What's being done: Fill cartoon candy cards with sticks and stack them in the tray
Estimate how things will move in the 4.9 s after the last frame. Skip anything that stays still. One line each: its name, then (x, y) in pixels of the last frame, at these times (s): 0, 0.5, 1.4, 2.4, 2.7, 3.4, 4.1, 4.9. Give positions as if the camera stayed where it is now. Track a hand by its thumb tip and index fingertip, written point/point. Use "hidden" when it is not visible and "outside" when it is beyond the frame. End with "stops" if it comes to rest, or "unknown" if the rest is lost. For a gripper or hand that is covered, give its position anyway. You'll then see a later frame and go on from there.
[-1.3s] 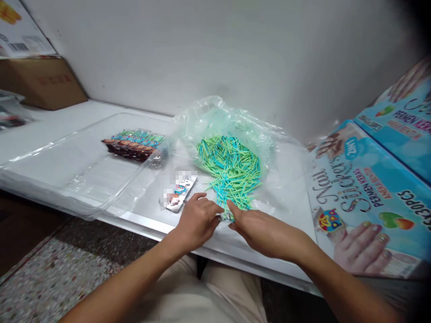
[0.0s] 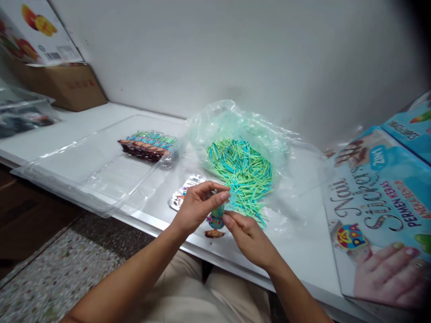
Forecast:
cartoon candy card: (215, 215) (225, 207) (163, 129) (141, 142) (139, 143) hidden hidden hidden
cartoon candy card: (185, 191) (185, 191) (185, 191) (185, 191) (185, 191) (189, 191) (198, 211) (205, 216)
bunch of green and blue sticks: (217, 214) (227, 205) (163, 120) (145, 135) hidden hidden hidden hidden
left hand: (228, 193)/(229, 191) (229, 190)/(233, 187) (165, 130)/(165, 131) (150, 137)/(143, 134) (151, 131)/(143, 128) (187, 139)/(190, 132) (214, 194)/(212, 199) (220, 197)/(218, 196)
right hand: (224, 216)/(215, 223) (233, 211)/(221, 209) (223, 205)/(220, 196) (223, 201)/(220, 200) (210, 189)/(210, 186) (209, 178)/(206, 179) (215, 194)/(209, 196) (227, 195)/(224, 196)

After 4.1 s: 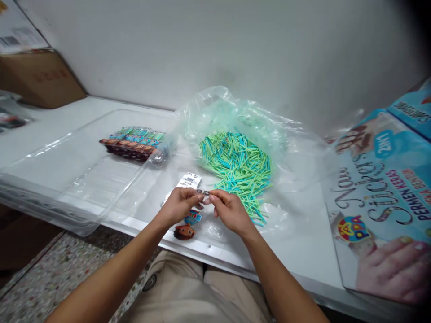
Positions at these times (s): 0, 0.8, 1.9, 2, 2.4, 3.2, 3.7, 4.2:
cartoon candy card: (192, 216) (200, 222) (201, 235) (200, 235) (198, 239) (198, 243) stops
bunch of green and blue sticks: hidden hidden hidden hidden (262, 180) (247, 215) (262, 217) (263, 207)
left hand: (208, 196)/(207, 202) (215, 200)/(214, 197) (218, 217)/(215, 223) (217, 217)/(214, 224) (216, 222)/(213, 231) (216, 225)/(213, 233) (216, 227)/(212, 237) (216, 227)/(211, 237)
right hand: (210, 195)/(204, 198) (223, 196)/(219, 197) (223, 198)/(228, 196) (229, 200)/(230, 201) (257, 183)/(256, 188) (255, 218)/(254, 220) (273, 224)/(267, 220) (266, 214)/(267, 213)

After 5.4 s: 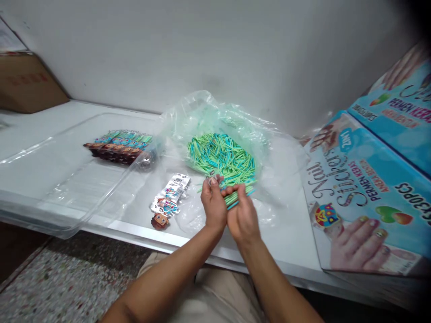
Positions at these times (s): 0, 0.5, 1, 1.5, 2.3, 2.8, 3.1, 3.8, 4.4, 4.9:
cartoon candy card: (214, 182) (206, 209) (201, 214) (202, 208) (205, 208) (204, 216) (207, 211) (204, 212) (204, 210) (215, 219)
bunch of green and blue sticks: (236, 197) (230, 208) (224, 214) (224, 217) (225, 217) (224, 219) (225, 219) (223, 222) (220, 224) (224, 217)
left hand: (212, 177)/(217, 177) (223, 201)/(220, 195) (212, 211)/(209, 212) (218, 210)/(215, 212) (221, 211)/(218, 211) (216, 214)/(213, 217) (220, 216)/(222, 214) (218, 216)/(220, 217) (218, 217)/(217, 218) (217, 221)/(222, 221)
right hand: (246, 182)/(234, 191) (223, 204)/(221, 222) (217, 213)/(217, 234) (215, 220)/(218, 236) (216, 219)/(216, 231) (216, 221)/(220, 241) (217, 222)/(218, 240) (217, 222)/(218, 241) (214, 225)/(217, 241) (225, 224)/(217, 220)

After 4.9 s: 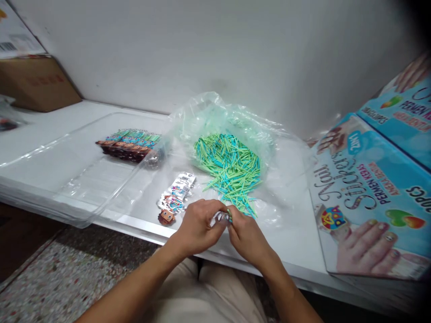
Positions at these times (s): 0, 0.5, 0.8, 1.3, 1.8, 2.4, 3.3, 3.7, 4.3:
cartoon candy card: (222, 216) (223, 209) (228, 192) (225, 202) (220, 209) (224, 208) (225, 210) (208, 199) (207, 208)
bunch of green and blue sticks: (230, 215) (236, 208) (256, 204) (251, 206) (238, 201) (239, 206) (226, 208) (209, 198) (207, 206)
left hand: (224, 218)/(229, 218) (232, 206)/(231, 216) (240, 201)/(230, 186) (234, 197)/(235, 200) (237, 212)/(234, 216) (235, 215)/(227, 222) (229, 222)/(231, 226) (222, 199)/(223, 193) (213, 183)/(223, 187)
right hand: (231, 222)/(223, 218) (243, 211)/(240, 212) (257, 208)/(256, 218) (249, 210)/(253, 219) (239, 209)/(239, 213) (240, 215)/(241, 219) (211, 221)/(217, 201) (214, 203)/(218, 175) (213, 211)/(204, 212)

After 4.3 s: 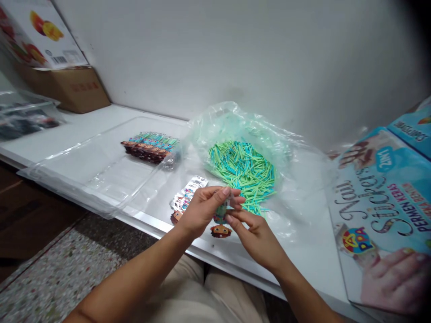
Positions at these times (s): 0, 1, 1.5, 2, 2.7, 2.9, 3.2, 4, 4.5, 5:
cartoon candy card: (222, 214) (143, 116) (136, 135) (136, 142) hidden hidden hidden hidden hidden hidden
cartoon candy card: (188, 196) (188, 196) (188, 196) (188, 196) (192, 206) (200, 231) (209, 241) (211, 250) (212, 239) (209, 217)
bunch of green and blue sticks: (222, 211) (145, 111) (138, 132) hidden hidden hidden hidden hidden hidden hidden
left hand: (230, 189)/(239, 194) (146, 115)/(141, 119) (143, 129)/(132, 125) (149, 142)/(140, 139) (200, 168)/(200, 152) (219, 207)/(221, 207) (223, 220)/(220, 224) (223, 219)/(221, 225) (225, 214)/(220, 215) (220, 195)/(214, 196)
right hand: (227, 217)/(217, 217) (243, 195)/(241, 189) (242, 199)/(239, 197) (236, 199)/(234, 199) (208, 189)/(209, 194) (225, 196)/(224, 201) (258, 222)/(253, 224) (253, 191)/(250, 188) (258, 185)/(259, 184) (263, 195)/(263, 201)

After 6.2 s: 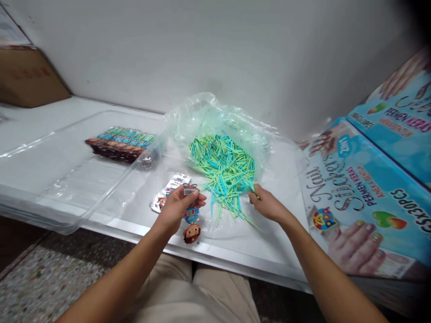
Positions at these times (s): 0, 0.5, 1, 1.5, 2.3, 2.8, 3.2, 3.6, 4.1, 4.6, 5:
cartoon candy card: (192, 214) (205, 216) (205, 216) hidden hidden hidden hidden hidden hidden hidden hidden
bunch of green and blue sticks: (252, 189) (244, 190) (245, 186) (253, 180) (235, 201) (233, 208) (234, 211) (236, 212) (237, 216) stops
left hand: (203, 191)/(198, 193) (226, 166)/(229, 165) (245, 162)/(246, 168) (225, 161)/(231, 160) (227, 197)/(226, 200) (234, 205)/(229, 202) (224, 204)/(224, 205) (233, 207)/(230, 208) (237, 212)/(234, 212) (234, 212)/(233, 211) (238, 213)/(236, 212)
right hand: (249, 193)/(249, 195) (237, 193)/(243, 200) (239, 185)/(239, 196) (245, 173)/(242, 182) (230, 203)/(228, 212) (227, 212)/(227, 221) (230, 212)/(229, 224) (230, 216)/(230, 228) (229, 218)/(231, 231) (232, 219)/(230, 231) (232, 220)/(229, 230)

